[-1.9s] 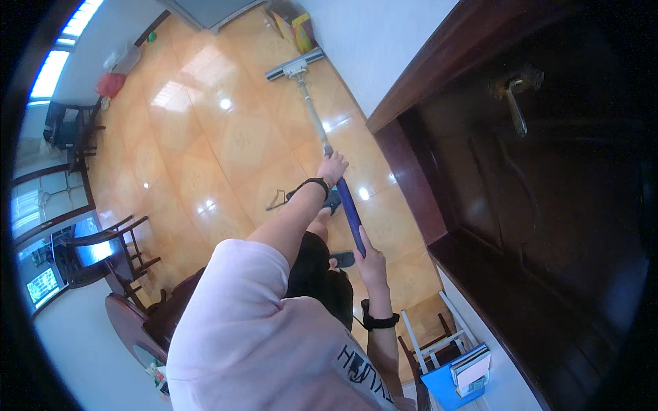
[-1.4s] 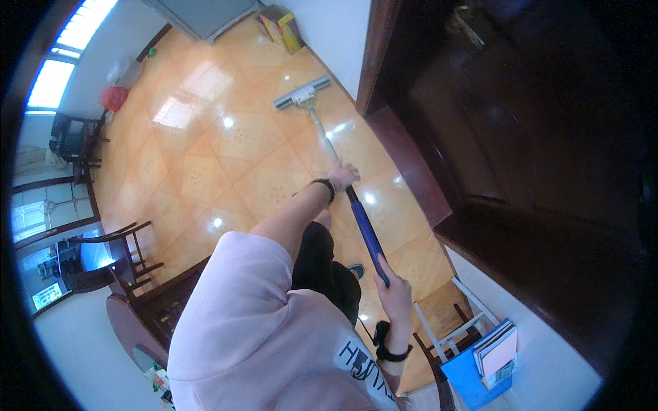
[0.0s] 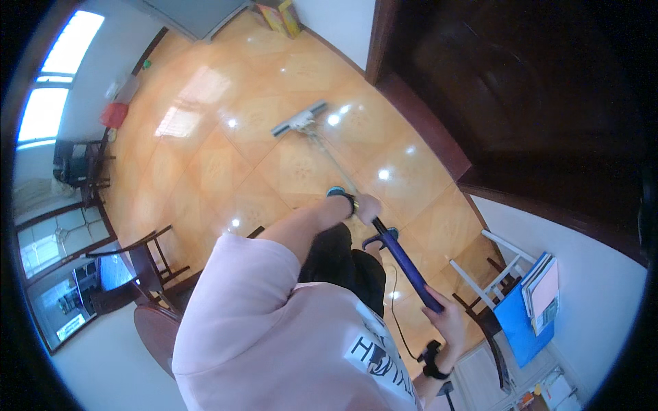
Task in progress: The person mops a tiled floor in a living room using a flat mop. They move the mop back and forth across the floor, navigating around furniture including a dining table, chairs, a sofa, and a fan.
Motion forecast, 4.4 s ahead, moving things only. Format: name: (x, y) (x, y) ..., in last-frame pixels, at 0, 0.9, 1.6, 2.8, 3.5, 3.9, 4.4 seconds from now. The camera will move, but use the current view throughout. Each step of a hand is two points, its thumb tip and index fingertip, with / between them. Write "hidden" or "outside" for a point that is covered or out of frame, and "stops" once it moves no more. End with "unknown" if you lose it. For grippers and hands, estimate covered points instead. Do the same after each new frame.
sponge mop with purple grip: (352, 184) (341, 204) (424, 325) (282, 237) (395, 333) (417, 361) (389, 348)
left hand: (364, 224)/(365, 218) (347, 215)/(347, 209) (419, 353)/(418, 348) (293, 243)/(298, 232) (389, 338)/(390, 328) (410, 377)/(410, 371) (385, 352)/(384, 346)
right hand: (423, 311)/(427, 285) (394, 300)/(395, 281) outside/(448, 410) (331, 324)/(330, 307) (424, 401)/(428, 391) outside outside

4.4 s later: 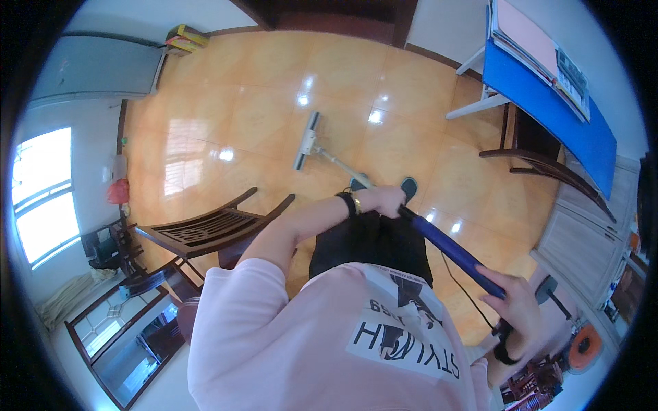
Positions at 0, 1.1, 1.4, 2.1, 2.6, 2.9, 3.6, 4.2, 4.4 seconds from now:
sponge mop with purple grip: (363, 181) (377, 193) (467, 214) (477, 178) (396, 79) (421, 96) (487, 224) (430, 110) (440, 92)
left hand: (394, 214)/(391, 209) (387, 205)/(391, 191) (468, 232)/(474, 227) (482, 218)/(479, 213) (393, 107)/(394, 106) (413, 122)/(415, 120) (491, 260)/(490, 254) (431, 138)/(431, 135) (441, 116)/(443, 115)
right hand: (481, 300)/(480, 267) (479, 271)/(472, 250) (548, 302)/(550, 283) (559, 289)/(562, 267) (481, 151)/(475, 133) (504, 178)/(501, 160) (528, 327)/(530, 326) (506, 195)/(507, 193) (516, 170)/(513, 154)

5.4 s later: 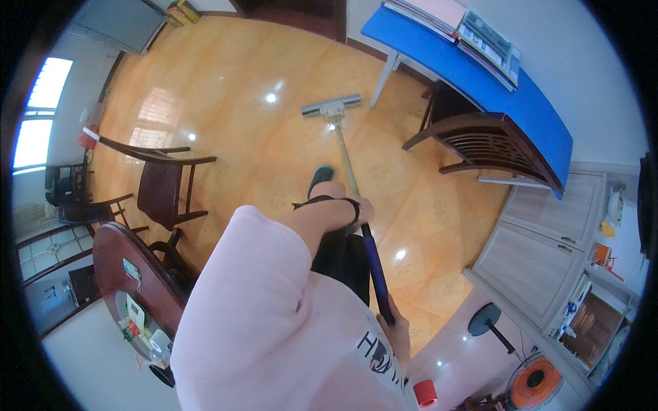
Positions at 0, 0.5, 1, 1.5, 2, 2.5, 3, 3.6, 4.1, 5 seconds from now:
sponge mop with purple grip: (355, 190) (350, 236) (257, 175) (250, 189) (365, 257) (403, 303) (269, 261) (251, 262) (368, 303) (346, 315)
left hand: (352, 230)/(357, 219) (373, 291)/(372, 285) (294, 214)/(294, 209) (276, 209)/(281, 194) (374, 277)/(377, 272) (414, 322)/(413, 319) (305, 272)/(306, 268) (271, 260)/(268, 250) (381, 310)/(383, 298) (356, 316)/(356, 311)
right hand: (379, 318)/(390, 299) (416, 399)/(426, 382) (332, 286)/(332, 255) (306, 281)/(307, 252) (435, 357)/(440, 337) (460, 405)/(466, 386) (355, 344)/(353, 322) (317, 329)/(308, 311) (446, 371)/(445, 358) (416, 394)/(416, 380)

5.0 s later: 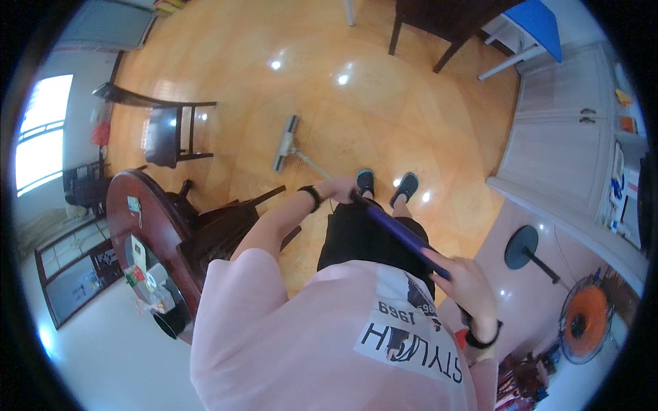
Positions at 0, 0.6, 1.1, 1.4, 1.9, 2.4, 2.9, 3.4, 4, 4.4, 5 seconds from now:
sponge mop with purple grip: (324, 175) (305, 179) (390, 198) (472, 232) (493, 237) (445, 116) (454, 114) (497, 227) (483, 237) (507, 179) (510, 218)
left hand: (353, 202)/(352, 197) (321, 192)/(321, 185) (380, 202)/(384, 196) (462, 249)/(465, 244) (483, 272)/(484, 268) (428, 146)/(428, 142) (437, 135)/(442, 130) (488, 246)/(486, 245) (471, 278)/(470, 276) (492, 199)/(489, 197) (492, 231)/(491, 231)
right hand: (437, 280)/(430, 250) (385, 264)/(382, 238) (461, 277)/(464, 260) (519, 328)/(526, 313) (528, 354)/(533, 341) (504, 223)/(508, 204) (510, 203)/(511, 186) (519, 328)/(526, 314) (459, 353)/(459, 352) (498, 279)/(497, 275) (501, 320)/(510, 305)

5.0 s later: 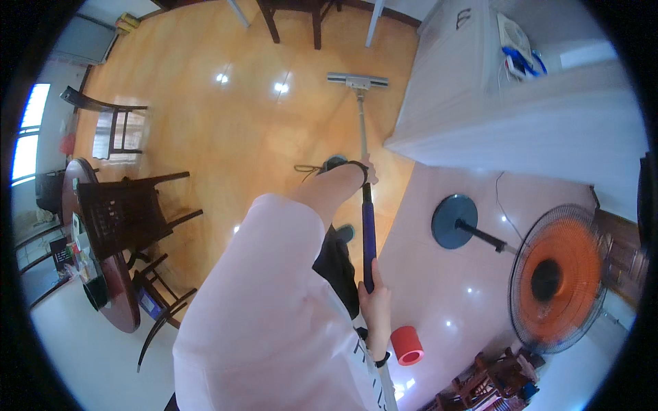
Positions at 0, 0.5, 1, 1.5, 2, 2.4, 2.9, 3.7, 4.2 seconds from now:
sponge mop with purple grip: (364, 149) (353, 275) (314, 250) (217, 193) (225, 217) (327, 259) (395, 308) (227, 309) (248, 313)
left hand: (366, 182)/(369, 184) (355, 322)/(357, 315) (357, 292)/(356, 284) (253, 206)/(253, 202) (258, 219)/(259, 211) (352, 261)/(353, 259) (423, 328)/(419, 319) (256, 299)/(253, 297) (272, 302)/(257, 298)
right hand: (363, 284)/(376, 260) outside/(383, 405) outside/(398, 396) (280, 277)/(272, 250) (298, 286)/(284, 262) (423, 334)/(415, 315) (471, 400)/(476, 381) (285, 347)/(275, 340) (310, 349)/(299, 340)

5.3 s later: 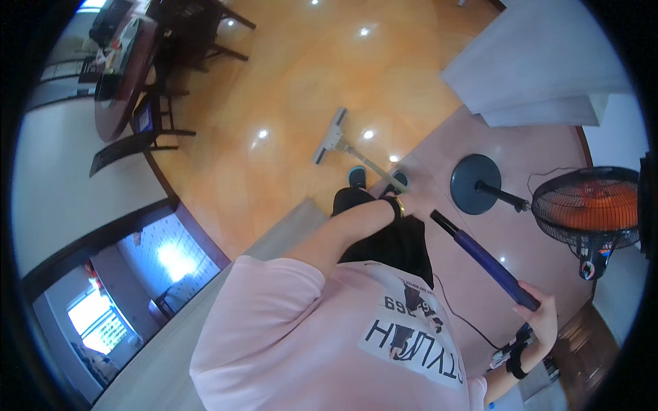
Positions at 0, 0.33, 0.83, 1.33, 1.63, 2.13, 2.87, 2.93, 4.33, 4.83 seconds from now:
sponge mop with purple grip: (396, 184) (303, 168) (270, 179) (330, 198) (408, 230) (443, 262) (404, 166) (398, 168) (444, 277) (466, 228)
left hand: (425, 219)/(426, 216) (332, 189)/(331, 183) (292, 196)/(290, 192) (342, 210)/(344, 206) (417, 245)/(419, 239) (448, 300)/(448, 293) (409, 185)/(408, 185) (407, 187)/(408, 186) (417, 287)/(416, 286) (454, 238)/(454, 234)
right hand: (513, 312)/(519, 286) (409, 236)/(401, 212) (333, 216)/(325, 207) (424, 272)/(415, 254) (493, 319)/(492, 301) (492, 373)/(500, 362) (444, 284)/(452, 265) (445, 279)/(451, 259) (444, 381)/(445, 377) (446, 327)/(454, 314)

